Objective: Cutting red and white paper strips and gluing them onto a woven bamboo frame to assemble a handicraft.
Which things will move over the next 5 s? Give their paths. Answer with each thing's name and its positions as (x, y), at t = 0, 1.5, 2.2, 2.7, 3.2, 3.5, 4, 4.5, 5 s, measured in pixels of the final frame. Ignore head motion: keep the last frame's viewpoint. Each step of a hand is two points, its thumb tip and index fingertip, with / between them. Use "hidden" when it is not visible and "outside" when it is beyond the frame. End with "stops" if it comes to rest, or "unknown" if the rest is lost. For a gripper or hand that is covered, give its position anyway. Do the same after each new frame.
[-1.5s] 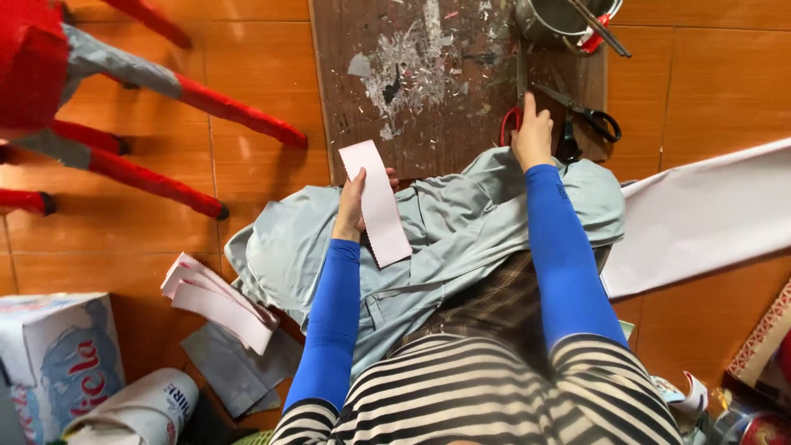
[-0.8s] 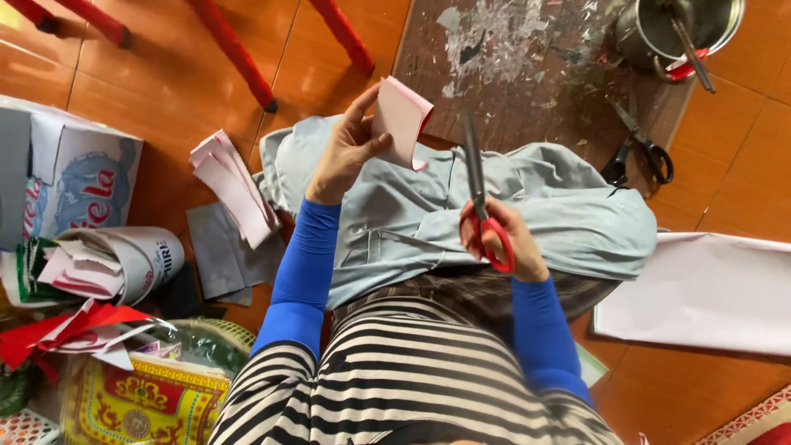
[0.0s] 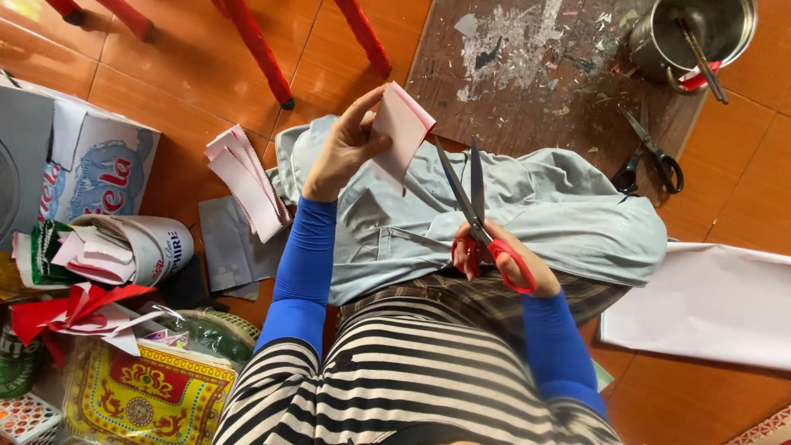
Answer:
red-handled scissors: (481, 232) (412, 244) (471, 216) (472, 217) (520, 165) (598, 99) (609, 131) stops
stack of red and white paper strips: (400, 133) (396, 151) (390, 154) (394, 157) (396, 168) (394, 144) (471, 136) (465, 146) (436, 128)
left hand: (391, 143)/(386, 89) (398, 135)/(385, 95) (393, 154)/(379, 91) (391, 162)/(390, 106) (394, 164)/(398, 113) (392, 129)/(387, 85) (465, 116)/(470, 96) (459, 142)/(464, 121) (426, 128)/(427, 101)
right hand: (508, 258)/(456, 235) (421, 253)/(404, 234) (490, 222)/(453, 220) (494, 219)/(455, 220) (508, 147)/(507, 140) (599, 117)/(614, 92) (586, 331)/(587, 324) (634, 325)/(659, 311) (653, 315)/(655, 305)

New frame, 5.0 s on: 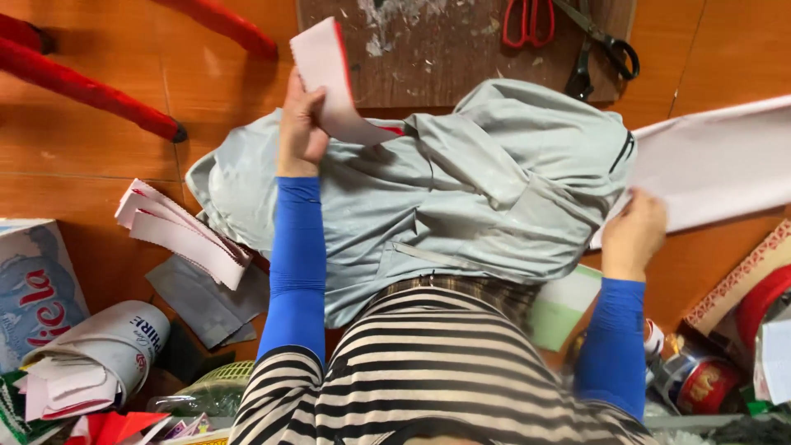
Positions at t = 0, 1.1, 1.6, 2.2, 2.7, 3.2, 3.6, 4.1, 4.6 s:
stack of red and white paper strips: (334, 87) (468, 47) (445, 21) stops
red and white paper strip: hidden hidden (373, 55) (384, 44) (388, 33) (400, 54) (396, 55) (393, 36) (397, 40)
thin glue brush: hidden outside outside (334, 41) (313, 77) (341, 139) (374, 138) outside outside
left hand: (323, 90)/(310, 51) (390, 90)/(387, 86) (361, 113)/(364, 111) (378, 87)/(391, 92) (391, 86)/(404, 86) (391, 89)/(404, 85) stops
right hand: (627, 204)/(628, 193) outside outside (438, 60)/(429, 41) (426, 111)/(415, 86) (434, 179)/(427, 164) (455, 185)/(450, 163) (410, 52)/(398, 22) (443, 59)/(430, 26)

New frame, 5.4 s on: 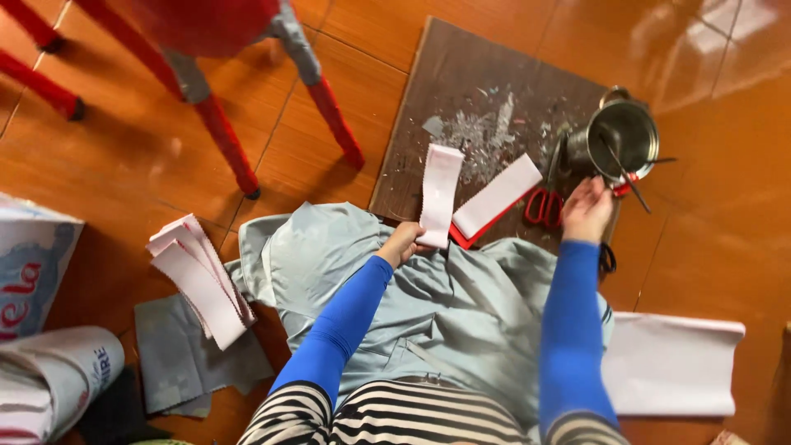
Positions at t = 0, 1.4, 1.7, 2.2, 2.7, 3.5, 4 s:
red and white paper strip: (439, 195) (429, 208) (430, 220) (487, 236) (478, 233) (394, 247) (332, 204)
bamboo horse frame covered in red paper: (216, 22) (216, 22) (216, 22) (263, 121) (253, 116) (228, 104) (228, 104)
left hand: (426, 227)/(432, 225) (428, 238)/(424, 237) (421, 228)/(422, 225) (245, 113)/(217, 104) unknown
right hand: (612, 187)/(601, 180) (440, 246)/(441, 228) (434, 262)/(442, 222) (503, 241)/(505, 238) (494, 237)/(496, 232) (406, 226)/(403, 220) (363, 210)/(366, 195)

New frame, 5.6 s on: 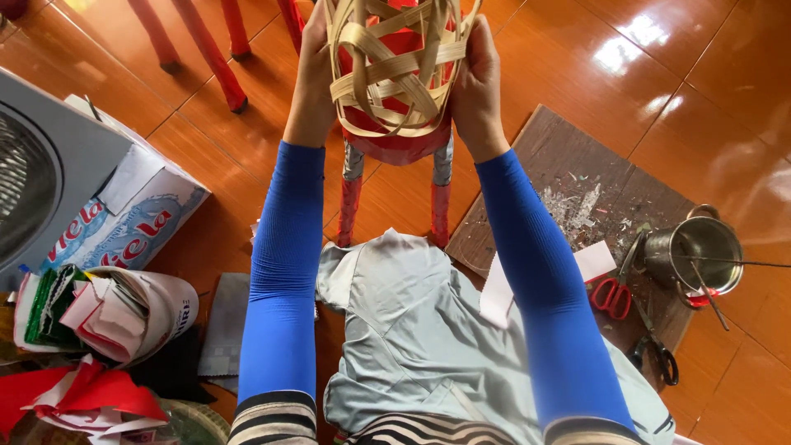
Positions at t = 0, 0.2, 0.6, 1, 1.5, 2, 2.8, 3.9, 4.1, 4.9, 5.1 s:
bamboo horse frame covered in red paper: (395, 87) (395, 88) (400, 84) (394, 95) (389, 106) (400, 126) (368, 92) (499, 203) (528, 214) (498, 189) (502, 213)
left hand: (357, 18)/(362, 2) (359, 13)/outside (317, 7)/(314, 11) (327, 58)/(349, 39) (323, 90)/(333, 80) (301, 100)/(303, 91) (435, 132)/(437, 151) (412, 440)/(449, 400) (479, 443)/(498, 384) (384, 286)/(430, 270) (450, 280)/(509, 254)
right hand: (446, 38)/(446, 23) (446, 39)/(445, 25) (485, 31)/(497, 0) (469, 74)/(438, 34) unknown

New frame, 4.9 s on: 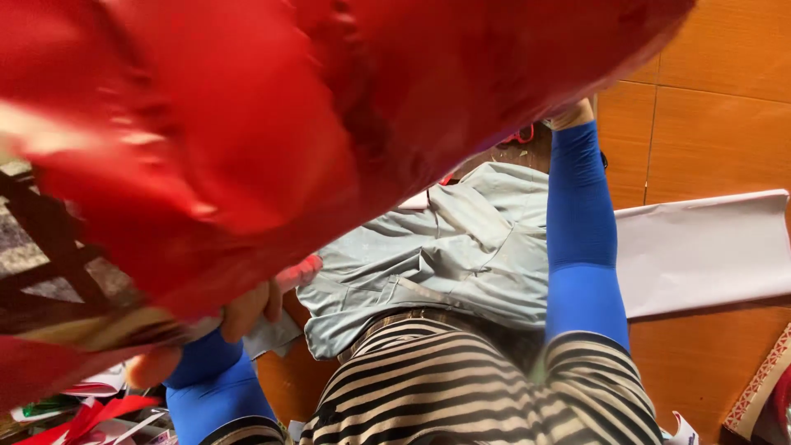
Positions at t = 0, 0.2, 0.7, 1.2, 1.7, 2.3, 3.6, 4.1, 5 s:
red and white paper strip: (415, 200) (415, 200) (415, 200) (415, 200) (415, 200) (415, 200) (419, 159) (411, 152) (395, 156)
thin glue brush: (545, 57) (545, 57) (545, 57) (545, 57) (545, 57) (545, 57) hidden (613, 33) (500, 114)
bamboo horse frame covered in red paper: (272, 124) (287, 141) (271, 135) (145, 106) (191, 98) (177, 74) (134, 64) stops
left hand: (172, 274)/(224, 234) (152, 245)/(223, 187) (146, 236)/(208, 154) (205, 78)/(236, 64) (261, 91)/(257, 88) (232, 189)/(199, 176) (418, 189)/(405, 198) (412, 188)/(405, 191) (391, 177)/(401, 177)
right hand: (492, 98)/(496, 61) (472, 96)/(477, 56) (467, 77)/(480, 33) (477, 143)/(471, 129) (389, 184)/(381, 172) (291, 133)/(278, 96) (454, 180)/(456, 186) (614, 77)/(617, 59) (523, 143)/(516, 144)

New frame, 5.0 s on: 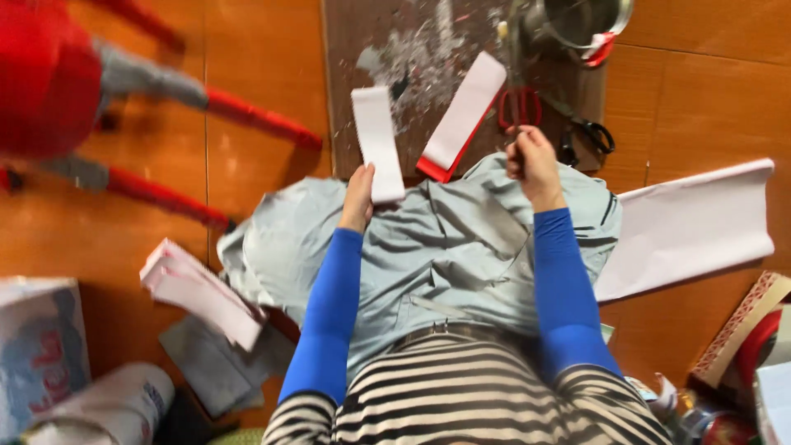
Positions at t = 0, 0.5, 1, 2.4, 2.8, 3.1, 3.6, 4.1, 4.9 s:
red and white paper strip: (377, 143) (385, 146) (389, 153) (381, 147) (380, 147) (379, 148) (376, 152) (385, 170) (322, 154)
thin glue brush: (514, 117) (362, 125) (382, 221) (396, 121) (393, 119) (387, 114) (587, 34) outside outside
left hand: (371, 164)/(382, 162) (383, 180)/(389, 179) (382, 182)/(393, 177) (377, 181)/(387, 177) (375, 180)/(385, 178) (375, 180)/(385, 177) (374, 183)/(383, 177) (364, 182)/(382, 179) (242, 204)/(244, 171)
right hand: (521, 130)/(514, 130) (414, 164)/(403, 142) (432, 254)/(428, 243) (428, 163)/(419, 142) (426, 164)/(417, 143) (423, 158)/(414, 135) (557, 80)/(565, 51) (404, 120)/(363, 150) (279, 161)/(268, 154)

